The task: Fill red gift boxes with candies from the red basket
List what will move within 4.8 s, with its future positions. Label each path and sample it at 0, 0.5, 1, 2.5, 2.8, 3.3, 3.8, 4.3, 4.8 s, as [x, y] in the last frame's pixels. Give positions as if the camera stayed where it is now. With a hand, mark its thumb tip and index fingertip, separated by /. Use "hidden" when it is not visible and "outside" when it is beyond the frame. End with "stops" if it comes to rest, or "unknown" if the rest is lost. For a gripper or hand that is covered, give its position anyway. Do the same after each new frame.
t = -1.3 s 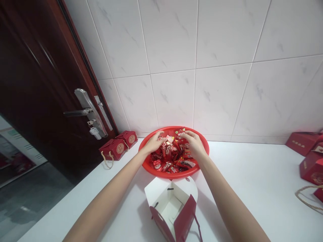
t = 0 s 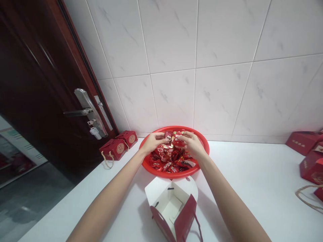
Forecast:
left hand: [172, 140]/[171, 139] [172, 139]/[171, 142] [173, 138]/[174, 142] [177, 152]/[175, 149] [174, 143]/[174, 140] [172, 174]/[175, 169] [170, 174]/[177, 168] [171, 162]/[176, 160] [173, 144]/[173, 142]
right hand: [176, 137]/[179, 136] [175, 138]/[179, 137] [175, 139]/[175, 139] [184, 133]/[184, 133] stops

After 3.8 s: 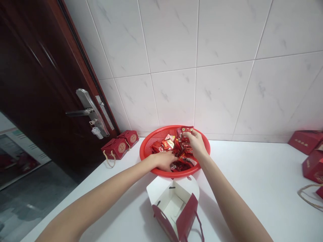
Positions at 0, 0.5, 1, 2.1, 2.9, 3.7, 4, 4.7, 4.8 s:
left hand: [171, 173]/[177, 167] [172, 161]/[177, 159] [173, 143]/[174, 142] [176, 141]/[168, 145] [170, 165]/[165, 158] [171, 148]/[170, 146] [172, 144]/[171, 139] [170, 147]/[172, 144] [173, 154]/[178, 153]

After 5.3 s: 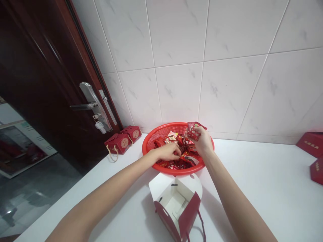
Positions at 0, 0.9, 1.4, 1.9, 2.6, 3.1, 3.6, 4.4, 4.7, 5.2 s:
left hand: [180, 157]/[181, 160] [177, 136]/[174, 133] [174, 136]/[174, 130] [184, 161]/[191, 156] [179, 171]/[193, 168] [178, 157]/[185, 156] [179, 141]/[181, 133] [177, 158]/[183, 156] [171, 169]/[182, 164] [174, 169]/[177, 163]
right hand: [194, 128]/[194, 129] [191, 129]/[191, 129] [191, 130]/[193, 128] [196, 128]/[198, 128] [198, 126]/[201, 127] [197, 127]/[200, 127] [194, 127]/[193, 127] stops

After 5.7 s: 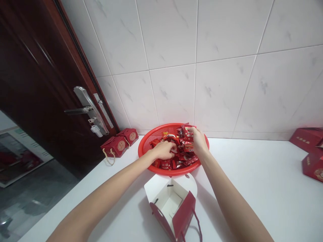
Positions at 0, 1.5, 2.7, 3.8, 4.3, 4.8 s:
red gift box with red cord handles: [172, 205] [172, 205] [172, 205] [174, 214] stops
bunch of red wrapped candies: [186, 134] [187, 134] [187, 133] [152, 201] [161, 216] outside
left hand: [172, 155]/[175, 153] [177, 164]/[179, 158] [178, 135]/[179, 137] [150, 226]/[157, 197] [148, 237]/[160, 194] [148, 239]/[160, 194]
right hand: [188, 129]/[189, 129] [187, 129]/[187, 129] [188, 128]/[187, 128] [162, 192]/[168, 191] [166, 202]/[160, 204] [169, 208]/[157, 200]

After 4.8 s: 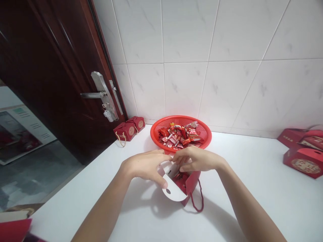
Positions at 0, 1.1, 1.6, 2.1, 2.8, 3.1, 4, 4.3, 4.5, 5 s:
red gift box with red cord handles: [181, 183] [190, 190] [191, 191] [191, 192] [203, 183] [204, 184] [215, 195] [215, 197] [217, 198] [219, 197]
left hand: [168, 189]/[172, 166] [183, 205]/[183, 181] [193, 211]/[194, 187] [189, 192]/[180, 176] [206, 183]/[200, 167] [206, 183]/[201, 162] [204, 167]/[205, 160] [207, 173]/[213, 163] [212, 179]/[219, 166] [210, 177]/[208, 161]
right hand: [182, 173]/[172, 168] [216, 197]/[211, 189] [202, 186]/[203, 161] [203, 188]/[197, 178] [216, 173]/[216, 181] [219, 177]/[227, 186] [216, 178]/[212, 181] [218, 178]/[212, 179] [219, 176]/[216, 180] [219, 169]/[222, 175]

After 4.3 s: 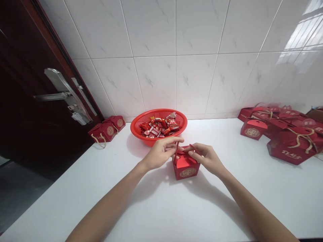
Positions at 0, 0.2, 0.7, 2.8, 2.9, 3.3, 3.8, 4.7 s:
red gift box with red cord handles: [186, 164] [186, 164] [187, 163] [266, 146] stops
left hand: [179, 150]/[185, 142] [185, 153]/[189, 143] [185, 154]/[183, 142] [183, 163]/[187, 164] [181, 163]/[185, 164] [119, 174]/[123, 174] unknown
right hand: [188, 151]/[186, 154] [187, 148]/[187, 154] [186, 143]/[190, 148] unknown

